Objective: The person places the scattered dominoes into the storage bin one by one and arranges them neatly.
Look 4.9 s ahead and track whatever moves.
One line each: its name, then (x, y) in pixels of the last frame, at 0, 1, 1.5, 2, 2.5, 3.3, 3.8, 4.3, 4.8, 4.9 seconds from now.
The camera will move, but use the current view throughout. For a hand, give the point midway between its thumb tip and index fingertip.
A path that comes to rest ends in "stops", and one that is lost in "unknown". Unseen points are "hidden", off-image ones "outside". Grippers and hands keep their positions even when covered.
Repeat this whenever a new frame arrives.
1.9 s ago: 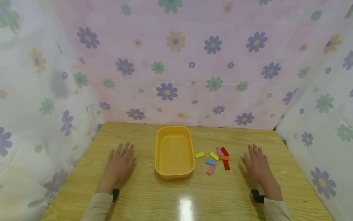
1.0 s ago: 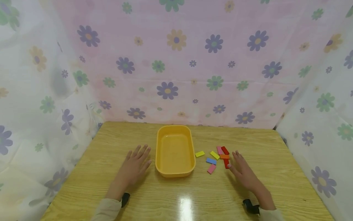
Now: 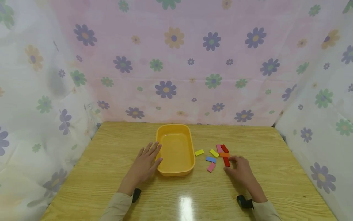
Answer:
red domino: (227, 162) (226, 161) (227, 160) (225, 159) (222, 159) (214, 160) (209, 161) (204, 163) (200, 161) (199, 160)
right hand: (223, 164) (225, 162) (225, 161) (223, 160) (221, 160) (213, 162) (207, 164) (203, 164) (198, 162) (198, 162)

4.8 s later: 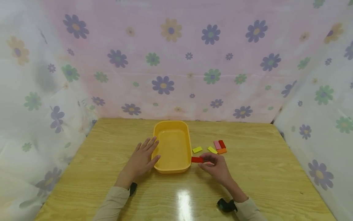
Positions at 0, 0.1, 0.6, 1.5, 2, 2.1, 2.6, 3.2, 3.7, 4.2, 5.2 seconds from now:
red domino: (197, 160) (196, 159) (195, 156) (187, 154) (178, 144) (177, 142) (171, 133) (167, 130) (167, 134) stops
right hand: (196, 161) (196, 160) (195, 156) (188, 150) (179, 141) (178, 139) (172, 130) (166, 128) (167, 132) stops

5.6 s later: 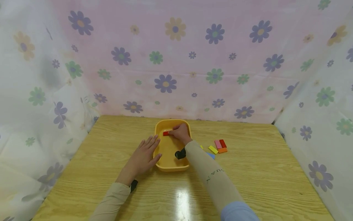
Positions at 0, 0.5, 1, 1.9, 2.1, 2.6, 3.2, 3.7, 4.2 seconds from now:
right hand: (167, 131) (167, 131) (168, 132) (179, 124) (187, 130) (202, 149) (207, 160) (209, 162) (210, 165)

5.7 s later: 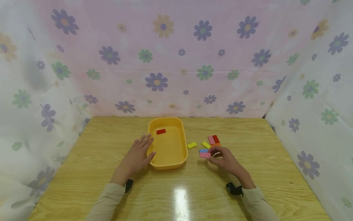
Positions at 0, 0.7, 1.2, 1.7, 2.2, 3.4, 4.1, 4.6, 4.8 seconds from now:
pink domino: (205, 155) (204, 153) (197, 158) (192, 158) (186, 162) (177, 163) (171, 143) (161, 130) (160, 128)
right hand: (205, 157) (203, 155) (196, 158) (191, 160) (187, 162) (179, 158) (172, 139) (162, 127) (161, 124)

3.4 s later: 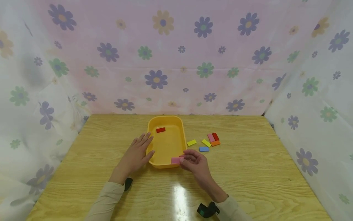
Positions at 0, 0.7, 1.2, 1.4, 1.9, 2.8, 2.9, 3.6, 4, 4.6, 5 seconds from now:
pink domino: (177, 161) (171, 141) (161, 128) (160, 126) (161, 134) stops
right hand: (179, 156) (172, 137) (162, 125) (161, 122) (161, 129) stops

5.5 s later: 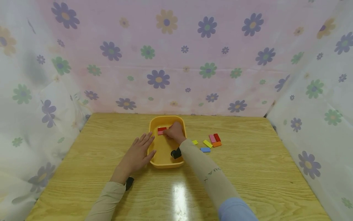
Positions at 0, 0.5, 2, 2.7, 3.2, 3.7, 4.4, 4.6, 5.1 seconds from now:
right hand: (162, 134) (164, 130) (206, 143) (206, 149) (205, 151) (204, 152) (205, 151) stops

